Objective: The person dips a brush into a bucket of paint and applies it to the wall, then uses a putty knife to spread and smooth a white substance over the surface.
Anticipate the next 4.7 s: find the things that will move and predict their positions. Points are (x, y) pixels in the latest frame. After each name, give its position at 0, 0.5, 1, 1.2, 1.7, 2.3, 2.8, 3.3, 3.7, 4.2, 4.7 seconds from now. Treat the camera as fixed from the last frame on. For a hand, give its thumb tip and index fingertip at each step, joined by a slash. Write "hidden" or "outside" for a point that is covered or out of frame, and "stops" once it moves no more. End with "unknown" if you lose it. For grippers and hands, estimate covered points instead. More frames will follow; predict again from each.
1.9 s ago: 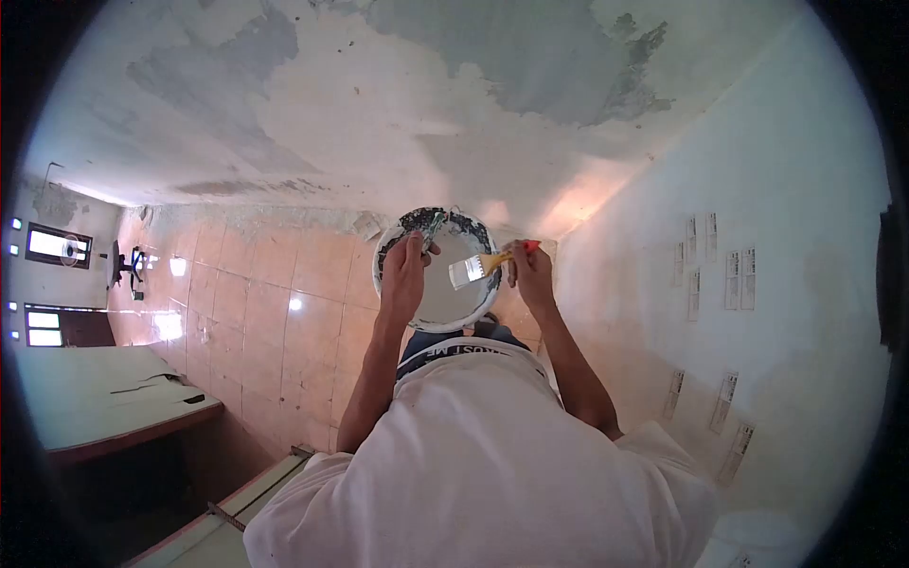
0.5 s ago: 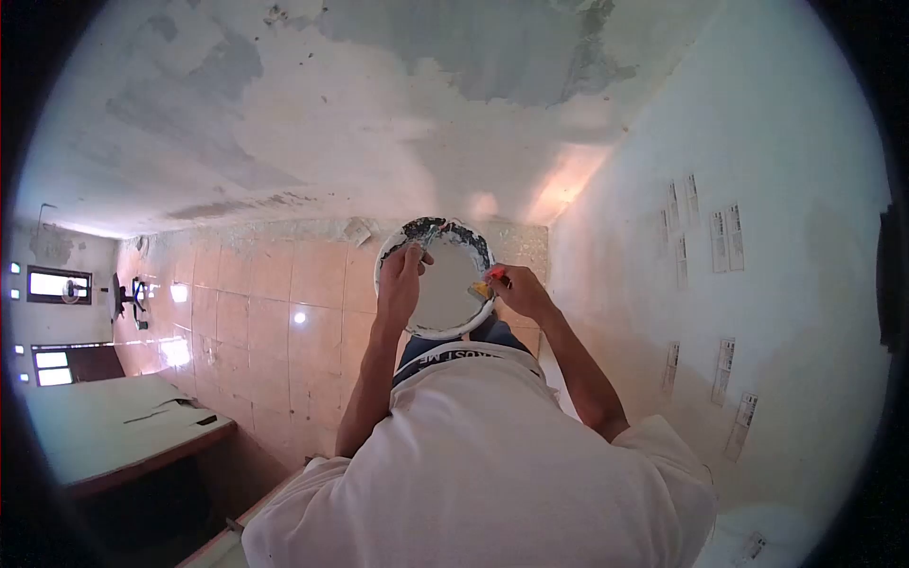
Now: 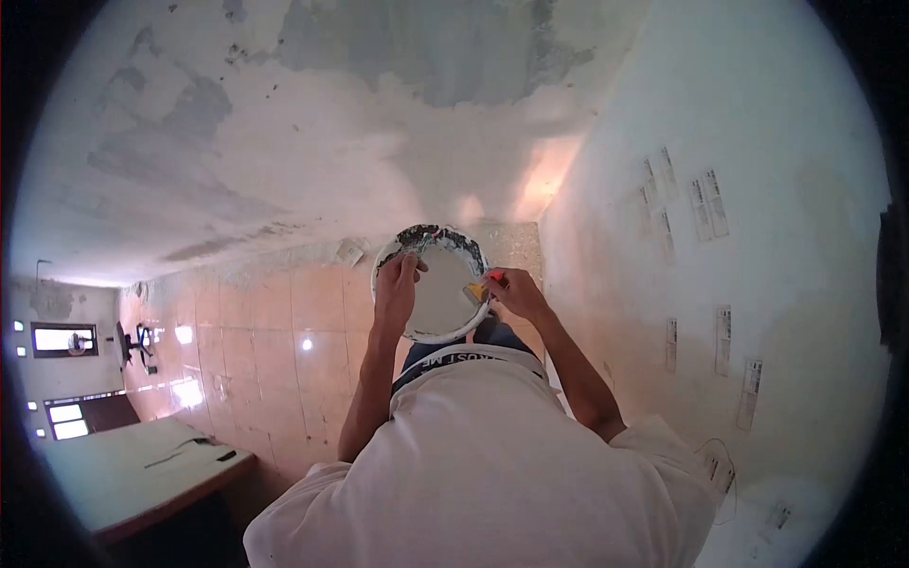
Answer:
paint bucket: (432, 283) (436, 275) (412, 275) (398, 281) (381, 297) (393, 288) (390, 294) (378, 290) (373, 295) (377, 296) (388, 296)
paintbrush with yellow and red handle: (480, 288) (495, 287) (560, 131) (576, 51) (547, 108) (550, 107) (563, 37) (549, 18) (534, 2) (578, 12) (552, 93)
left hand: (411, 255)/(422, 275) (415, 241)/(425, 258) (388, 249)/(400, 261) (371, 257)/(382, 267) (350, 271)/(362, 281) (359, 270)/(370, 281) (363, 268)/(374, 280) (350, 272)/(362, 280) (346, 275)/(357, 283) (349, 279)/(358, 288) (362, 280)/(371, 289)
right hand: (485, 281)/(485, 281) (510, 298)/(511, 285) (566, 155)/(570, 128) (579, 76)/(584, 47) (545, 119)/(553, 114) (545, 123)/(552, 104) (561, 53)/(568, 32) (550, 37)/(558, 18) (531, 29)/(540, 5) (573, 39)/(579, 15) (550, 103)/(554, 89)

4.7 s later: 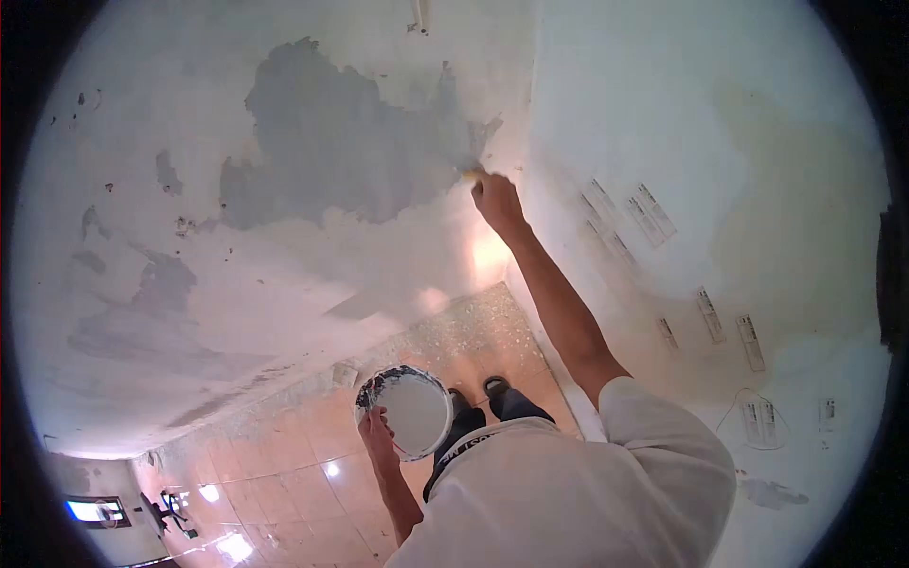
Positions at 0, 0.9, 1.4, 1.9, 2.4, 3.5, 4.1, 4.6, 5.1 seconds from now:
paint bucket: (405, 412) (416, 399) (423, 394) (436, 388) (441, 395) (440, 394) (441, 395) (448, 395) (451, 418)
paintbrush with yellow and red handle: (474, 175) (497, 105) (497, 166) (501, 171) (501, 210) (528, 107) (514, 144) (516, 162) (508, 102)
left hand: (375, 406)/(386, 411) (384, 394)/(394, 398) (389, 387)/(398, 393) (402, 381)/(411, 388) (407, 389)/(417, 394) (407, 391)/(416, 395) (414, 392)/(424, 396) (421, 399)/(431, 403) (419, 424)/(429, 428)
right hand: (477, 185)/(475, 169) (498, 131)/(499, 102) (499, 174)/(496, 165) (501, 188)/(498, 169) (499, 219)/(500, 208) (531, 127)/(533, 107) (515, 160)/(515, 147) (512, 175)/(513, 158) (507, 130)/(507, 98)

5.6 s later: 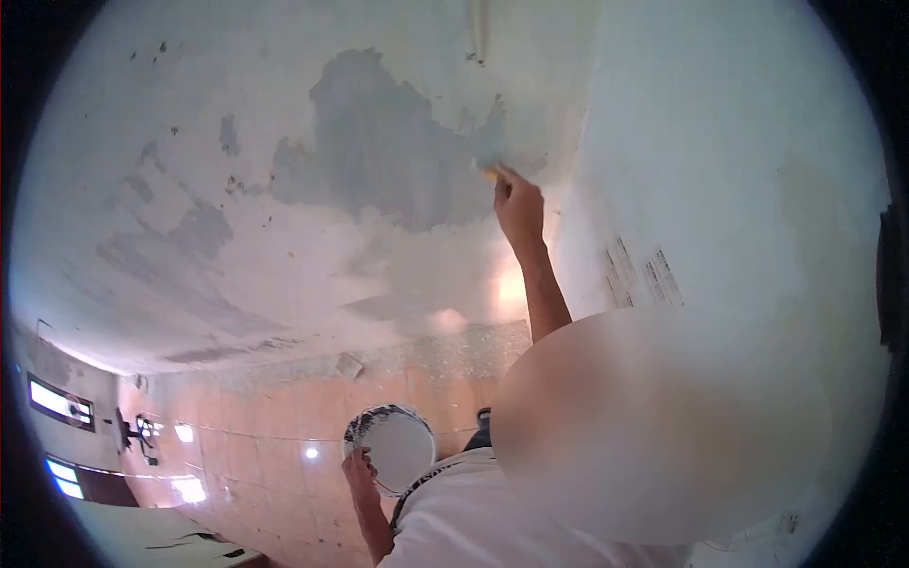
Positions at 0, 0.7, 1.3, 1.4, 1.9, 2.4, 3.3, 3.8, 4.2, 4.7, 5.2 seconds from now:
paint bucket: (391, 450) (294, 469) (286, 493) (284, 496) (279, 482) (272, 486) (281, 500) (217, 454) (162, 422) (131, 408) (118, 404)
paintbrush with yellow and red handle: (491, 173) (419, 149) (407, 278) (410, 214) (371, 208) (245, 120) (457, 464) (293, 363) (229, 351) (158, 348) (144, 400)
left hand: (357, 446)/(369, 451) (288, 466)/(296, 468) (267, 485)/(275, 488) (267, 489)/(275, 492) (263, 480)/(271, 481) (255, 481)/(263, 483) (257, 499)/(265, 499) (198, 465)/(204, 468) (147, 433)/(152, 441) (125, 407)/(128, 416) (111, 395)/(115, 401)
right hand: (500, 182)/(501, 170) (414, 156)/(429, 156) (403, 275)/(414, 280) (403, 218)/(417, 219) (365, 219)/(378, 213) (246, 140)/(261, 122) (453, 457)/(455, 461) (295, 363)/(298, 360) (224, 352)/(229, 352) (157, 346)/(160, 346) (143, 403)/(146, 400)

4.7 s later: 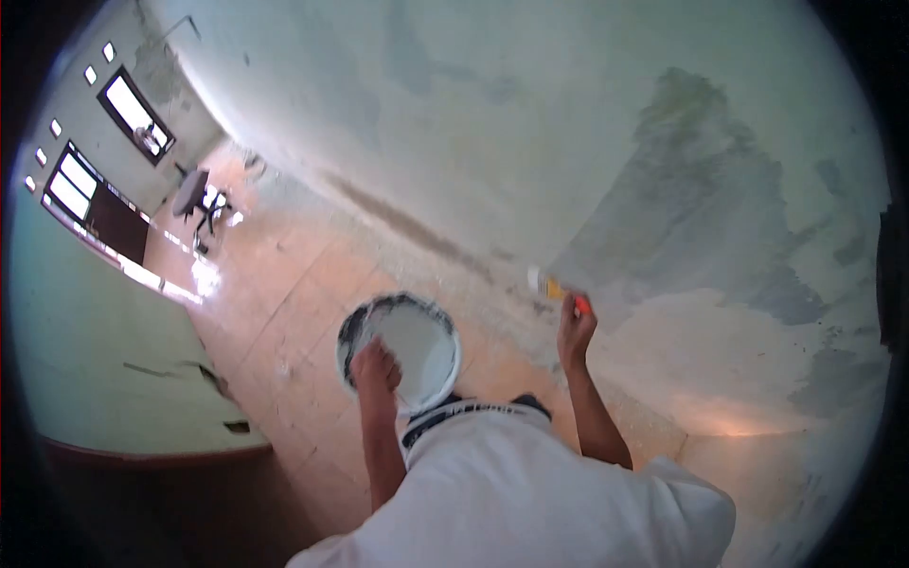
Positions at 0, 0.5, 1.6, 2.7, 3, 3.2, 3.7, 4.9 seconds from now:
paint bucket: (399, 354) (362, 324) (377, 338) (374, 340) (370, 343) (362, 345) stops
paintbrush with yellow and red handle: (557, 291) (398, 318) (424, 356) (414, 372) (414, 370) (411, 377) (395, 380) (588, 359)
left hand: (375, 336)/(373, 361) (345, 286)/(351, 309) (368, 296)/(354, 315) (367, 295)/(352, 313) (366, 303)/(348, 320) (360, 305)/(341, 322) (361, 301)/(345, 320) (370, 306)/(351, 319)
right hand: (568, 295)/(564, 293) (392, 323)/(401, 319) (437, 357)/(439, 352) (422, 385)/(424, 375) (424, 387)/(426, 378) (421, 392)/(422, 384) (404, 389)/(405, 382) (594, 417)/(597, 381)

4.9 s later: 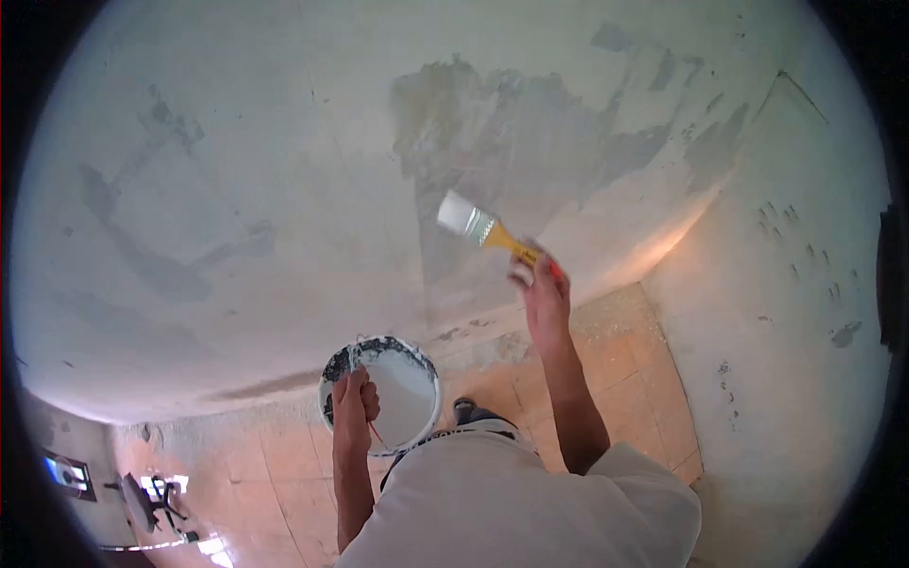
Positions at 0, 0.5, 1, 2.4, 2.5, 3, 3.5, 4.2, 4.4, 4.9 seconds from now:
paintbrush with yellow and red handle: (501, 239) (402, 119) (404, 94) (419, 229) (418, 231) (411, 272) (410, 224) (405, 209) (402, 230) (407, 250)
left hand: (360, 368)/(359, 389) (353, 367)/(356, 389) (358, 363)/(360, 382) (365, 393)/(369, 406) (366, 391)/(370, 404) (374, 399)/(377, 409) stops
right hand: (539, 255)/(519, 244) (423, 168)/(407, 141) (422, 123)/(405, 102) (428, 244)/(422, 240) (425, 246)/(419, 240) (417, 289)/(411, 284) (413, 251)/(409, 244) (407, 236)/(404, 231) (406, 259)/(401, 254) (410, 282)/(404, 272)

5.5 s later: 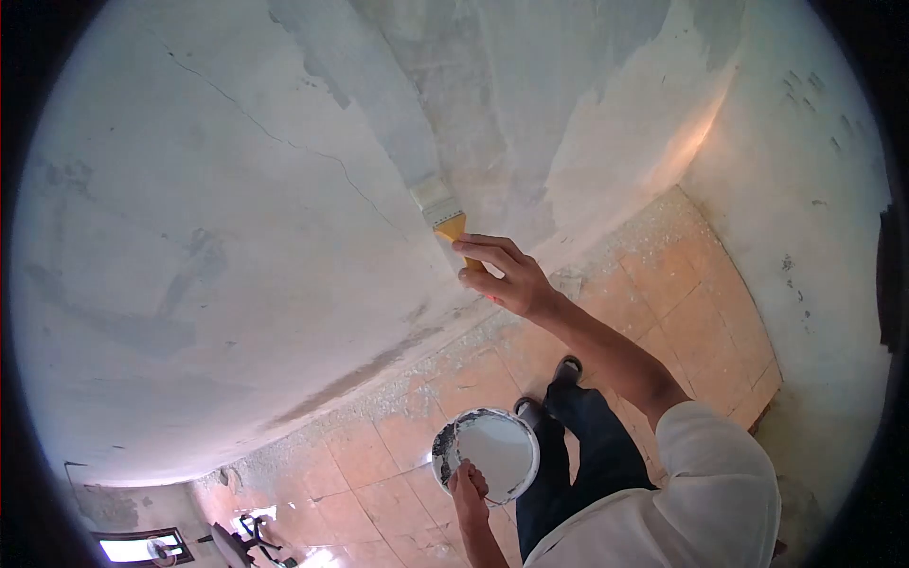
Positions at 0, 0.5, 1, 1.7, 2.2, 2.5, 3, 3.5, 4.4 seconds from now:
paint bucket: (486, 456) (491, 451) (493, 449) (484, 443) (480, 449) (475, 459) (463, 462) (467, 441) (471, 443)
paintbrush with yellow and red handle: (453, 231) (449, 269) (521, 309) (478, 292) (478, 292) (470, 291) (477, 306) (474, 284) (493, 316)
left hand: (466, 460)/(468, 474) (469, 458)/(471, 474) (470, 458)/(471, 474) (466, 453)/(470, 468) (466, 459)/(471, 472) (463, 461)/(472, 474) (468, 455)/(482, 464) (474, 442)/(485, 451) (479, 450)/(489, 460)
right hand: (470, 273)/(462, 269) (462, 305)/(455, 299) (537, 311)/(534, 310) (477, 296)/(476, 296) (483, 308)/(480, 309) (474, 302)/(471, 297) (486, 325)/(485, 326) (477, 282)/(478, 297) (499, 314)/(500, 329)

